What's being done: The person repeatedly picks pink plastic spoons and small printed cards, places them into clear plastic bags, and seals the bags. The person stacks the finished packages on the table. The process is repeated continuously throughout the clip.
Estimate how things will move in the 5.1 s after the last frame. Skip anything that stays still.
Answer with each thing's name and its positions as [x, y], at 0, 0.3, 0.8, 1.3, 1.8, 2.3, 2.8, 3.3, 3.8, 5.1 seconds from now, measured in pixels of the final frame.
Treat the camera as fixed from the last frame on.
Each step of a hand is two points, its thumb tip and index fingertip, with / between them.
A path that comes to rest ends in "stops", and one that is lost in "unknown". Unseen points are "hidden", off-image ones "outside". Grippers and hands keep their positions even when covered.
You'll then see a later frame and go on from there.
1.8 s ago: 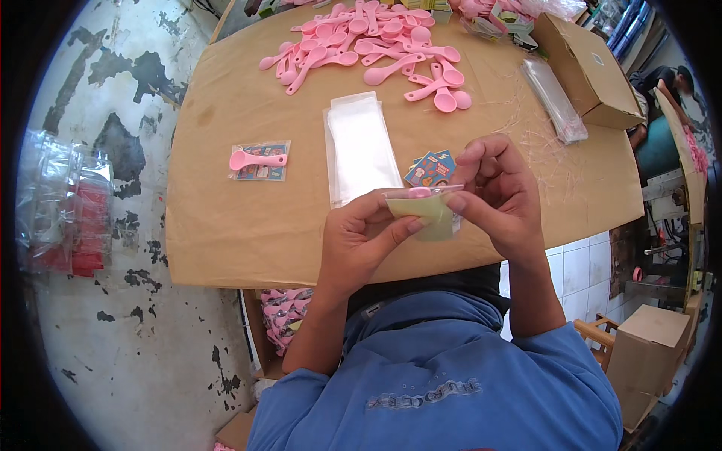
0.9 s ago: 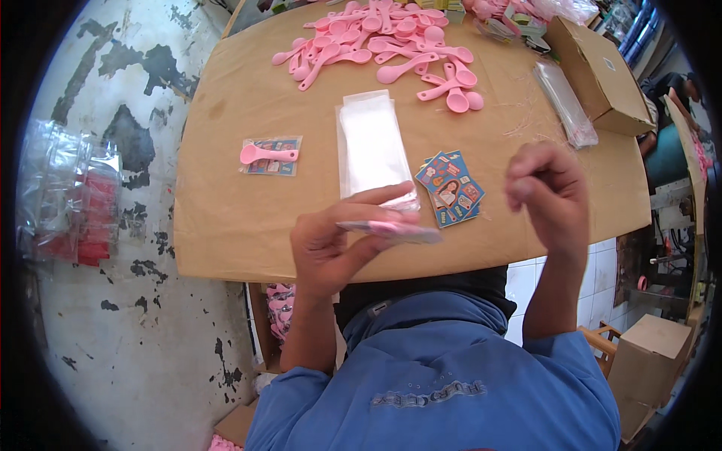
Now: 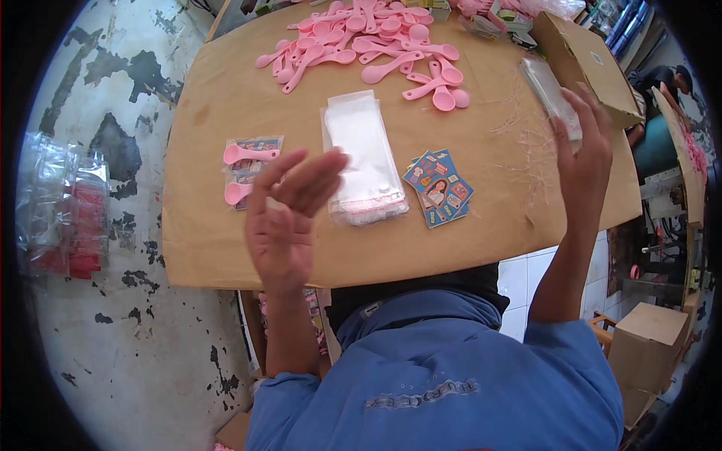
clear plastic bag: hidden hidden hidden hidden [353, 150] [345, 154] [319, 140] [332, 143] [274, 132] [380, 184]
blue printed card: [439, 187] [439, 187] [439, 187] [439, 187] [439, 187] [439, 187] [444, 180] [435, 166] [412, 170] [412, 191]
left hand: [270, 203]/[295, 147] [332, 192]/[390, 135] [342, 197]/[355, 163] [313, 162]/[306, 162] [339, 166]/[324, 174] [324, 164]/[319, 174] [307, 158]/[315, 167] [337, 166]/[336, 176] [296, 160]/[290, 151] [374, 158]/[374, 142]
right hand: [567, 113]/[570, 90] [449, 177]/[453, 145] [568, 109]/[565, 103] [609, 120]/[572, 132] [553, 127]/[547, 130] [512, 146]/[513, 146] [448, 187]/[470, 178] [443, 173]/[447, 167] [417, 182]/[416, 172] [426, 194]/[420, 189]

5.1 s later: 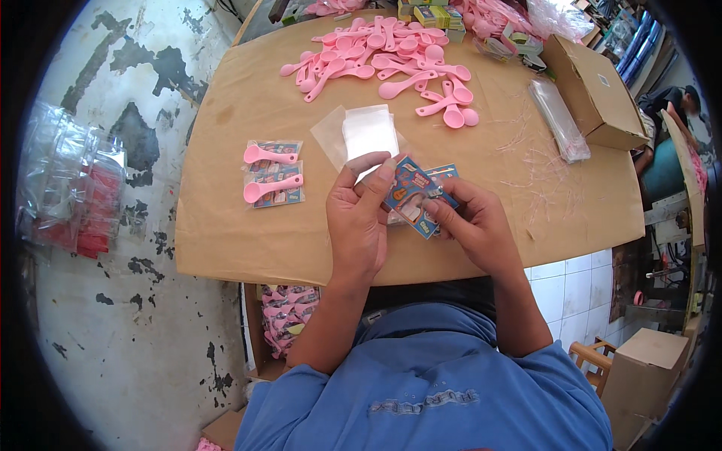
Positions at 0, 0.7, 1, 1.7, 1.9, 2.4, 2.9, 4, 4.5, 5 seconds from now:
clear plastic bag: [389, 192] [403, 195] [401, 202] [324, 201] [324, 196] [300, 190] [373, 199] [420, 237] [420, 202] [424, 220]
blue printed card: [417, 197] [391, 187] [386, 195] [321, 198] [322, 193] [294, 189] [354, 193] [408, 220] [419, 217] [422, 237]
pink plastic spoon: [439, 105] [439, 105] [439, 105] [439, 105] [430, 105] [456, 152] [367, 197] [406, 202] [421, 191] hidden
left hand: [385, 167]/[386, 152] [389, 170]/[376, 132] [378, 171]/[363, 123] [288, 169]/[300, 152] [288, 169]/[306, 151] [249, 175]/[270, 151] [302, 173]/[333, 144] [383, 165]/[420, 154] [424, 193]/[425, 162] [429, 219]/[416, 162]
right hand: [430, 203]/[426, 198] [419, 193]/[421, 194] [413, 201]/[426, 207] [441, 114]/[434, 100] [433, 112]/[415, 104] [502, 163]/[506, 156] [421, 222]/[427, 210] [431, 223]/[411, 211] [448, 200]/[461, 154] [443, 173]/[439, 154]

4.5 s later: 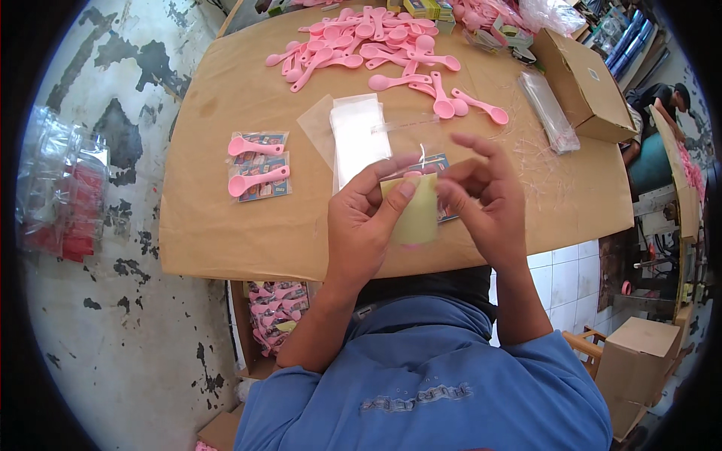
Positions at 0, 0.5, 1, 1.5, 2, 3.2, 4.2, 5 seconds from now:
clear plastic bag: [411, 192] [414, 211] [423, 213] [419, 215] [410, 212] [405, 211] [411, 202] [257, 163]
blue printed card: [411, 207] [414, 229] [415, 233] [418, 231] [409, 223] [405, 213] [411, 204] [262, 165]
pink plastic spoon: [412, 180] hidden hidden hidden hidden [406, 185] [411, 182] [255, 162]
left hand: [415, 182]/[415, 151] [420, 209]/[405, 151] [425, 213]/[407, 158] [423, 216]/[409, 159] [415, 201]/[411, 169] [387, 190]/[390, 170] [401, 214]/[392, 162] [291, 169]/[283, 165]
right hand: [440, 189]/[452, 143] [434, 162]/[431, 142] [517, 128]/[525, 115] [441, 164]/[440, 148] [520, 123]/[528, 120] [427, 181]/[421, 172] [430, 192]/[437, 157] [440, 188]/[466, 179]

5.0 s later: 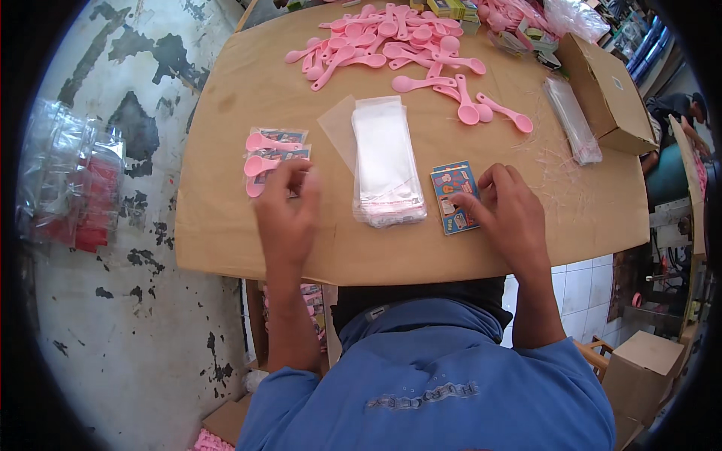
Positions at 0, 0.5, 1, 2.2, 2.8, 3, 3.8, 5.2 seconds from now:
clear plastic bag: [337, 126] [346, 131] [336, 154] [427, 173] [420, 196] [422, 198] [361, 193] [372, 194]
blue printed card: [456, 196] [464, 192] [492, 172] [416, 164] [410, 190] [414, 193] [346, 187] [353, 187]
pink plastic spoon: [507, 113] [507, 113] [507, 113] [507, 113] [507, 113] [507, 113] [492, 105] [509, 118]
left hand: [314, 170]/[305, 164] [357, 162]/[347, 170] [338, 148]/[335, 137] [422, 180]/[419, 157] [399, 165]/[374, 111] [403, 171]/[379, 116] [327, 161]/[338, 137] [335, 162]/[346, 138]
right hand: [463, 195]/[489, 188] [462, 198]/[486, 194] [497, 168]/[492, 171] [450, 183]/[454, 173] [435, 198]/[437, 196] [431, 201]/[442, 199] [494, 113]/[488, 100] [531, 132]/[533, 124]

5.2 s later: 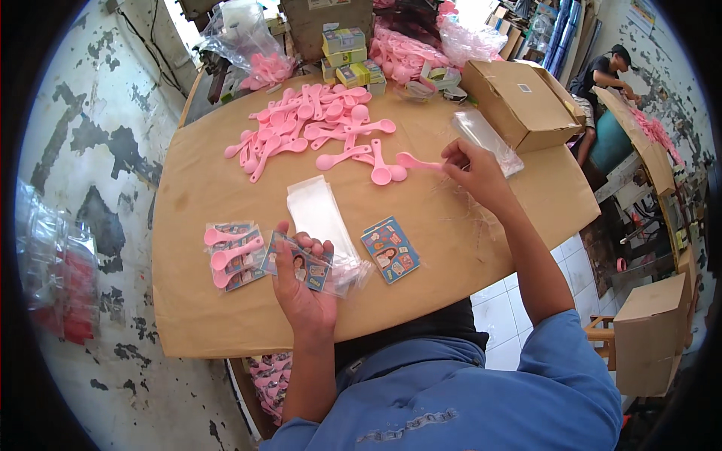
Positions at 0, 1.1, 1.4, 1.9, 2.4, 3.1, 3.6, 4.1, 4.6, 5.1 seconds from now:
clear plastic bag: [310, 267] [287, 262] [286, 258] [294, 251] [325, 250] [321, 253] [336, 258] [365, 276] [365, 245] [369, 262]
blue printed card: [298, 264] [276, 260] [276, 256] [284, 250] [316, 249] [313, 248] [328, 252] [346, 258] [368, 260] [369, 272]
pink plastic spoon: [423, 163] [419, 196] [418, 192] [373, 257] [318, 248] [304, 242] [317, 244] [336, 248] [364, 235] hidden
left hand: [277, 246]/[283, 224] [248, 247]/[256, 225] [248, 245]/[255, 223] [254, 240]/[262, 213] [295, 234]/[303, 208] [293, 226]/[311, 201] [312, 224]/[329, 200] [332, 227]/[357, 207] [357, 239]/[358, 211] [373, 251]/[352, 211]
right hand: [448, 168]/[448, 160] [450, 205]/[446, 187] [444, 206]/[439, 189] [412, 254]/[400, 230] [370, 262]/[367, 224] [449, 201]/[443, 180] [389, 275]/[378, 264] [378, 252]/[353, 252] [377, 251]/[375, 205] [384, 222]/[383, 202]

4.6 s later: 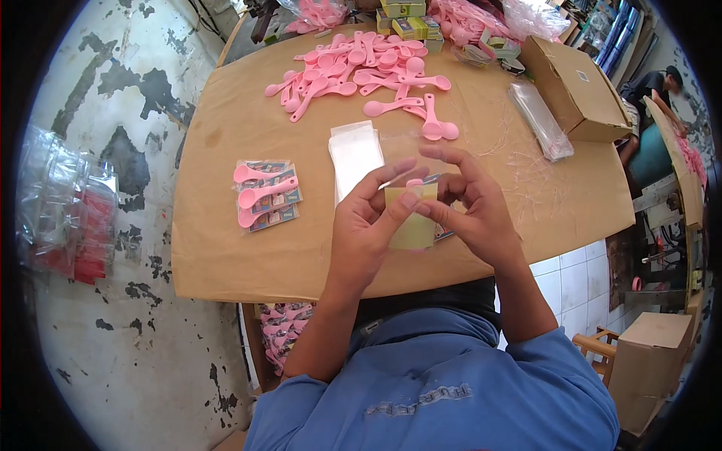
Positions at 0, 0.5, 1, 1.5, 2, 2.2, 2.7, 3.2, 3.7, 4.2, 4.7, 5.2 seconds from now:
clear plastic bag: [411, 197] [412, 216] [416, 214] [403, 208] [408, 219] [409, 218] [415, 235] [415, 218] [264, 174] [256, 171] stops
blue printed card: [411, 214] [410, 228] [415, 231] [402, 221] [408, 221] [409, 220] [415, 236] [414, 220] [268, 175] [261, 173] stops
pink plastic spoon: [413, 186] hidden hidden hidden [408, 195] [408, 193] [411, 194] [415, 196] [264, 173] [254, 171] stops
clear plastic bag: hidden hidden hidden hidden hidden hidden hidden [353, 177] [353, 177] [365, 180] [331, 163] [330, 172]
blue printed card: [442, 225] [442, 225] [442, 225] [442, 225] [442, 225] [442, 225] [442, 225] [442, 225] [442, 225] [433, 204] [466, 164] [359, 211]
left hand: [405, 189]/[407, 160] [418, 204]/[401, 159] [423, 217]/[408, 168] [402, 197]/[404, 182] [394, 202]/[396, 181] [390, 204]/[394, 185] [381, 214]/[384, 207] [404, 227]/[394, 182] [260, 200]/[261, 167] [353, 194]/[335, 203] [327, 189]/[324, 190] [330, 190]/[327, 190]
right hand: [423, 206]/[427, 157] [435, 175]/[439, 153] [438, 165]/[440, 153] [479, 178]/[472, 174] [431, 195]/[426, 191] [432, 191]/[427, 188] [443, 208]/[438, 208] [439, 202]/[445, 163] [448, 197]/[463, 192] [441, 207]/[462, 207] [478, 166]/[473, 171] [381, 204]/[391, 211]

